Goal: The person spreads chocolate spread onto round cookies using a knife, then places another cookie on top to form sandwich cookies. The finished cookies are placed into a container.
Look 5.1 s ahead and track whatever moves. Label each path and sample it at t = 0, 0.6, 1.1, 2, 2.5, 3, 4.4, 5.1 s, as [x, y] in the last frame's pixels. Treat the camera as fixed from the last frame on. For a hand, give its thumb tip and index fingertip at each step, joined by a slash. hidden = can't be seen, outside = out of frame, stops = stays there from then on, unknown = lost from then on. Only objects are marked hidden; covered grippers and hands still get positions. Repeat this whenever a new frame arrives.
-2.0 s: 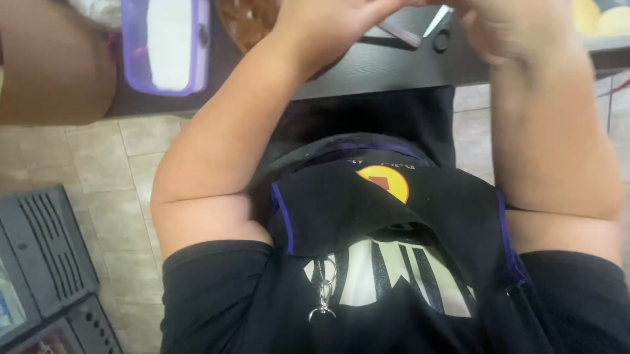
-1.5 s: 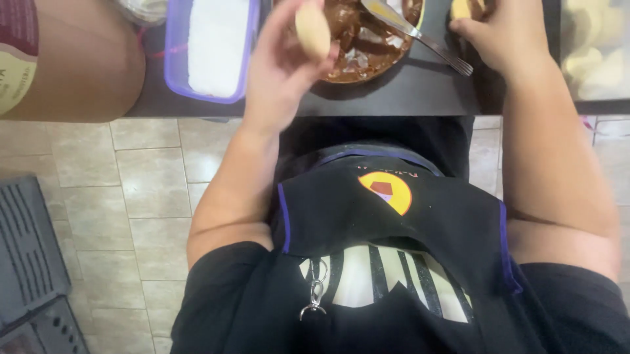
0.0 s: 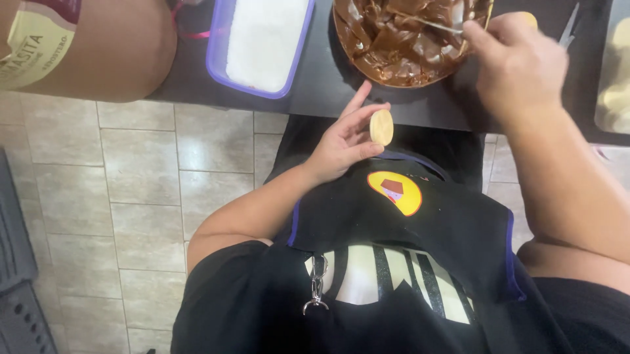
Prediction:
metal table knife: [448, 29] [425, 80] [418, 74] [466, 6] [419, 44] [424, 76] hidden [559, 35]
round pale cookie: [381, 128] [383, 126] [394, 81] [355, 103] [365, 111] [359, 103] [354, 67] [391, 56]
round pale cookie: [527, 20] [527, 20] [527, 20] [527, 20] [527, 20] [527, 20] hidden [483, 33]
left hand: [381, 150]/[385, 110] [383, 148]/[385, 109] [388, 104]/[387, 47] [359, 122]/[355, 78] [361, 128]/[364, 91] [352, 122]/[358, 84] [353, 94]/[349, 44] [401, 82]/[385, 33]
right hand: [483, 50]/[465, 27] [449, 90]/[438, 78] [435, 97]/[434, 75] [516, 41]/[487, 8] [459, 65]/[434, 43] [448, 92]/[433, 75] [544, 25]/[552, 36] [485, 49]/[516, 17]

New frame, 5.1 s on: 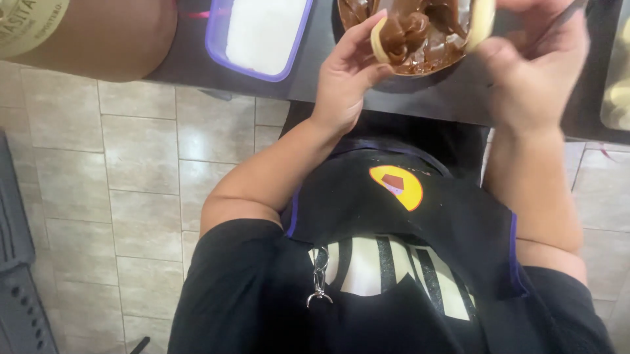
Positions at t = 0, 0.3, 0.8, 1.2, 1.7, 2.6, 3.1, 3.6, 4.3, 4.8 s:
metal table knife: [556, 25] [514, 34] [517, 30] [488, 22] [495, 13] [485, 70] [454, 74] [460, 70] [458, 66] [457, 60]
round pale cookie: [386, 41] [396, 39] [405, 28] [412, 23] [407, 17] [399, 6] [400, 16] [406, 13] [412, 7] outside
round pale cookie: [480, 22] [438, 31] [426, 47] [412, 55] [374, 15] [391, 40] [401, 47] [406, 43] [399, 45] [401, 40]
left hand: [395, 70]/[380, 18] [407, 70]/[393, 16] [415, 93]/[400, 16] [422, 75]/[410, 11] [380, 29]/outside [399, 60]/outside [411, 54]/[402, 4] [416, 50]/outside [422, 43]/outside [419, 39]/outside
right hand: [480, 37]/[513, 4] [440, 56]/[466, 21] [426, 59]/[471, 19] [428, 66]/[441, 15] [518, 48]/[506, 21] [502, 113]/[496, 80] [472, 109]/[467, 79] [474, 100]/[470, 73] [476, 105]/[473, 70] [477, 99]/[471, 66]

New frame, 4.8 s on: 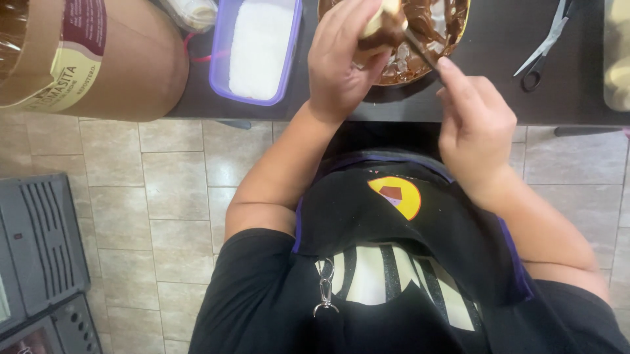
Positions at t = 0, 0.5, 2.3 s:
metal table knife: [429, 62] [436, 68] [466, 21]
left hand: [390, 48]/[374, 5] [385, 51]/[367, 13] [245, 31]/[231, 31]
right hand: [457, 96]/[441, 65] [448, 95]/[440, 62] [481, 49]/[477, 27]

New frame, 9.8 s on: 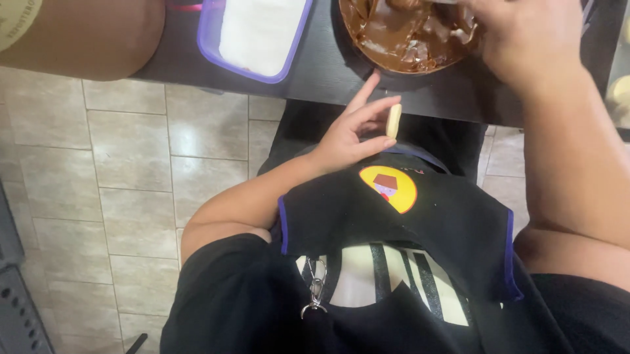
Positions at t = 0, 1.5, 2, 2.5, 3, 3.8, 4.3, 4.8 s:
metal table knife: [448, 2] [469, 37] [455, 46] [443, 55] [433, 62] [450, 59] [456, 75] [483, 33]
round pale cookie: [394, 121] [391, 19] [365, 90] [371, 96] [365, 94] [382, 49] [363, 23] [390, 36]
left hand: [391, 142]/[399, 102] [383, 56]/outside [365, 112]/[360, 70] [368, 117]/[367, 76] [364, 115]/[363, 71] [380, 79]/[383, 17] [370, 47]/outside [383, 66]/[385, 8]
right hand: [490, 23]/[474, 11] [506, 54]/[487, 38] unknown

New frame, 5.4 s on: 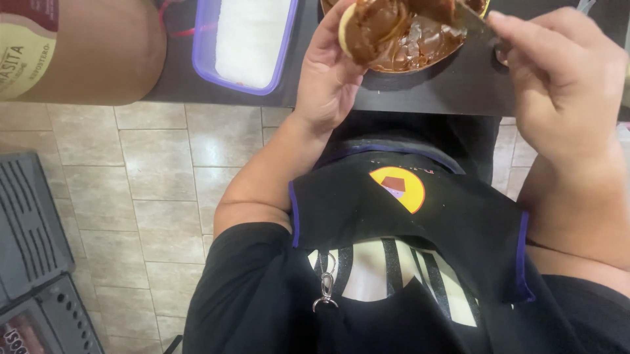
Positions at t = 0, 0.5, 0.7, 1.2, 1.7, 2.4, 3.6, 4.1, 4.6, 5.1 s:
metal table knife: [480, 20] [472, 38] [520, 13] [494, 73] [528, 31] outside [524, 30] [501, 43] [454, 32] outside
round pale cookie: [364, 31] [354, 20] [341, 26] [337, 32] [358, 36] [404, 49] [445, 35] [423, 48] [388, 30] outside
round pale cookie: [519, 41] [519, 41] [519, 41] [519, 41] [519, 41] [445, 39] [468, 50] [443, 66] [393, 61] outside
left hand: [365, 61]/[352, 5] [361, 54]/outside [344, 59]/[322, 2] [340, 65]/[321, 6] [356, 70]/[342, 12] [413, 81]/[405, 24] [258, 46]/[272, 51] [332, 153]/[342, 130] [390, 96]/[360, 1] [434, 20]/outside
right hand: [520, 42]/[495, 20] [508, 59]/[487, 40] [549, 48]/[535, 13] [520, 122]/[506, 83] [497, 66]/[538, 9] [466, 22]/[476, 14] [471, 73]/[477, 23] [446, 85]/[452, 38] [393, 85]/[412, 22] [433, 15]/outside

